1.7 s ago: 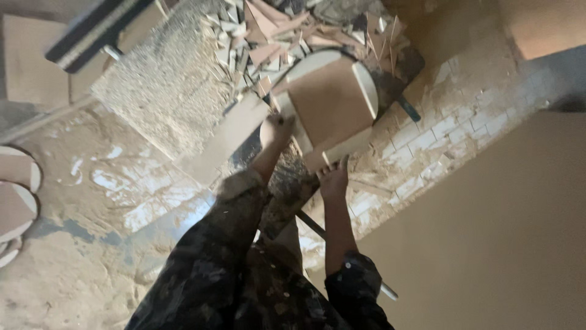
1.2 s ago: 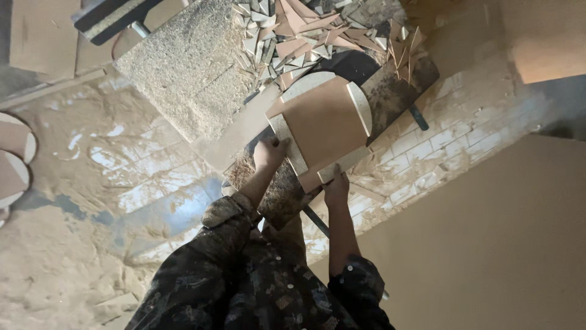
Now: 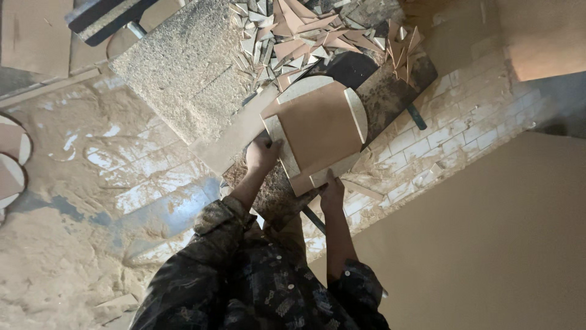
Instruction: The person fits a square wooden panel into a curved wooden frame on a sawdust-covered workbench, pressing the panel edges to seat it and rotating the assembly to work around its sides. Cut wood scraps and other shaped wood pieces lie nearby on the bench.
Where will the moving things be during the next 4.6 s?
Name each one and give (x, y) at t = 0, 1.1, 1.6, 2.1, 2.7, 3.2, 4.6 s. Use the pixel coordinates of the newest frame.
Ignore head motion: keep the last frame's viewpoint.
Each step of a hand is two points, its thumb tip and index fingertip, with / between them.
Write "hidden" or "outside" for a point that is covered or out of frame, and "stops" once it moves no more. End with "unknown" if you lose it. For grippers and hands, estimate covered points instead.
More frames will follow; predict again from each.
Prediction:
round wooden panel with pale curved edge strips: (316, 131) (318, 128) (320, 128) (325, 125) (328, 124) (317, 135) (321, 130)
left hand: (282, 141)/(275, 147) (281, 126)/(273, 133) (284, 130)/(276, 138) (288, 136)/(277, 142) (293, 136)/(282, 144) (284, 156)/(276, 167) (281, 134)/(270, 142)
right hand: (332, 168)/(325, 164) (323, 168)/(315, 166) (320, 168)/(314, 166) (320, 164)/(314, 160) (324, 164)/(319, 163) (322, 172)/(315, 172) (310, 166)/(302, 166)

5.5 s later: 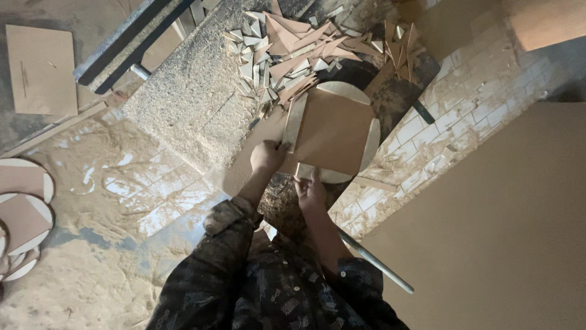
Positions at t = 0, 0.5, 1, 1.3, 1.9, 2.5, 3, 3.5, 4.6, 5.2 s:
round wooden panel with pale curved edge strips: (331, 132) (327, 137) (327, 134) (325, 136) (323, 135) (324, 135) (327, 132) (341, 115) (323, 135) (324, 138)
left hand: (289, 144)/(281, 154) (281, 145)/(274, 153) (282, 133)/(272, 144) (281, 131)/(271, 140) (282, 119)/(270, 124) (292, 153)/(284, 162) (294, 146)/(285, 155) (309, 126)/(297, 134) (289, 150)/(281, 162) (295, 162)/(288, 174)
right hand: (318, 163)/(307, 165) (309, 168)/(297, 171) (327, 171)/(315, 171) (322, 175)/(311, 173) (315, 169)/(304, 166) (308, 166)/(299, 161) (347, 169)/(336, 168) (361, 151)/(352, 150) (330, 173)/(321, 173) (336, 178)/(326, 181)

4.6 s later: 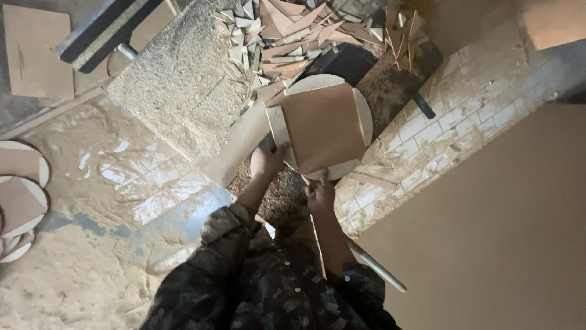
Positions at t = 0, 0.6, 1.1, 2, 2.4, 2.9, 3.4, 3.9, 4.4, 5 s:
round wooden panel with pale curved edge strips: (320, 127) (321, 130) (322, 127) (336, 114) (326, 124) (323, 130) (324, 127) (332, 116) (323, 128) (321, 129)
left hand: (285, 142)/(277, 153) (290, 154)/(283, 166) (287, 142)/(279, 150) (297, 122)/(291, 131) (286, 127)/(276, 139) (286, 150)/(280, 159) (285, 140)/(279, 150) (290, 128)/(284, 135) (281, 131)/(274, 140) (280, 135)/(275, 147)
right hand: (327, 166)/(317, 167) (332, 172)/(322, 175) (326, 162)/(314, 167) (333, 151)/(320, 153) (330, 163)/(321, 164) (328, 165)/(323, 169) (327, 162)/(320, 167) (330, 153)/(324, 157) (317, 161)/(308, 163) (311, 163)/(297, 160)

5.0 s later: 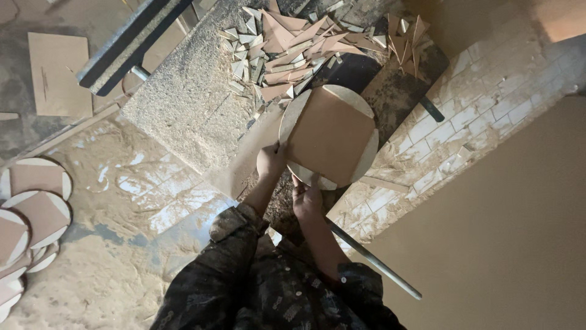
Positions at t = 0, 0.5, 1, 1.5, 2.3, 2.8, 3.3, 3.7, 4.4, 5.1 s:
round wooden panel with pale curved edge strips: (328, 136) (329, 133) (325, 130) (328, 149) (26, 272) stops
square wooden panel with four pale strips: hidden hidden hidden hidden hidden outside outside outside (313, 192) (325, 133)
left hand: (288, 143)/(283, 155) (288, 130)/(283, 144) (287, 126)/(280, 139) (283, 148)/(281, 144) (243, 262)/(242, 269) unknown
right hand: (319, 170)/(305, 168) (316, 163)/(299, 163) (310, 164)/(286, 164) (325, 204)/(310, 211) (362, 254)/(353, 258) outside outside outside (297, 224)/(304, 208) (346, 174)/(343, 177)

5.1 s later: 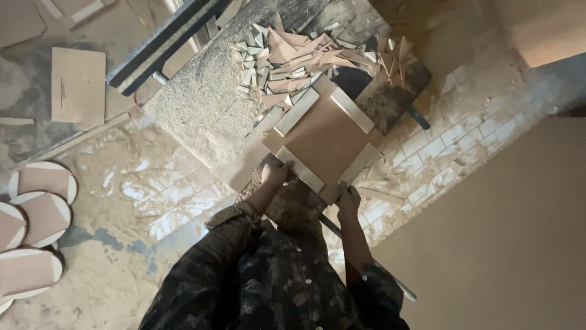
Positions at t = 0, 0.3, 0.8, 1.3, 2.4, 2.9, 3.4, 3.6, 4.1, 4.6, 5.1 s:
square wooden panel with four pale strips: (323, 139) (324, 141) (323, 142) (323, 142) (337, 130) (326, 146) (326, 145) (327, 146) (327, 144) (330, 143) (334, 136)
left hand: (294, 158)/(292, 169) (293, 164)/(291, 174) (290, 161)/(289, 170) (288, 154)/(286, 164) (303, 137)/(297, 146) (288, 160)/(283, 166) (291, 151)/(283, 159) (290, 152)/(283, 160) (291, 145)/(283, 153) (296, 161)/(289, 168) (299, 152)/(290, 160)
right hand: (342, 179)/(340, 183) (342, 183)/(339, 187) (340, 186)/(336, 189) (334, 184)/(330, 190) (339, 175)/(333, 176) (328, 195)/(321, 200) (325, 189)/(316, 195) (325, 188)/(315, 192) (322, 186)/(311, 190) (317, 183)/(303, 187) (318, 176)/(306, 176)

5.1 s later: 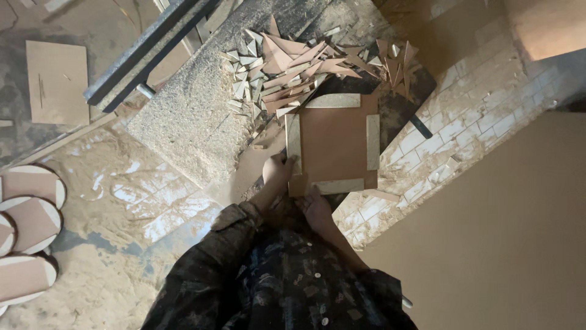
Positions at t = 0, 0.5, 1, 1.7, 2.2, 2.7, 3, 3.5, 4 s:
square wooden panel with four pale strips: (332, 144) (323, 153) (327, 150) (331, 145) (331, 142) (322, 148) (320, 150) (323, 151) (326, 149)
left hand: (295, 157)/(287, 165) (285, 167)/(279, 169) (287, 156)/(278, 163) (290, 155)/(281, 160) (291, 148)/(280, 155) (279, 151)/(270, 156) (277, 154)/(268, 160) (273, 156)/(266, 162) (275, 153)/(266, 157)
right hand: (315, 183)/(303, 183) (322, 187)/(308, 189) (331, 185)/(318, 184) (331, 178)/(318, 179) (331, 172)/(316, 172) (336, 184)/(319, 182) (333, 184)/(318, 183) (327, 185)/(315, 182) (325, 183)/(312, 179)

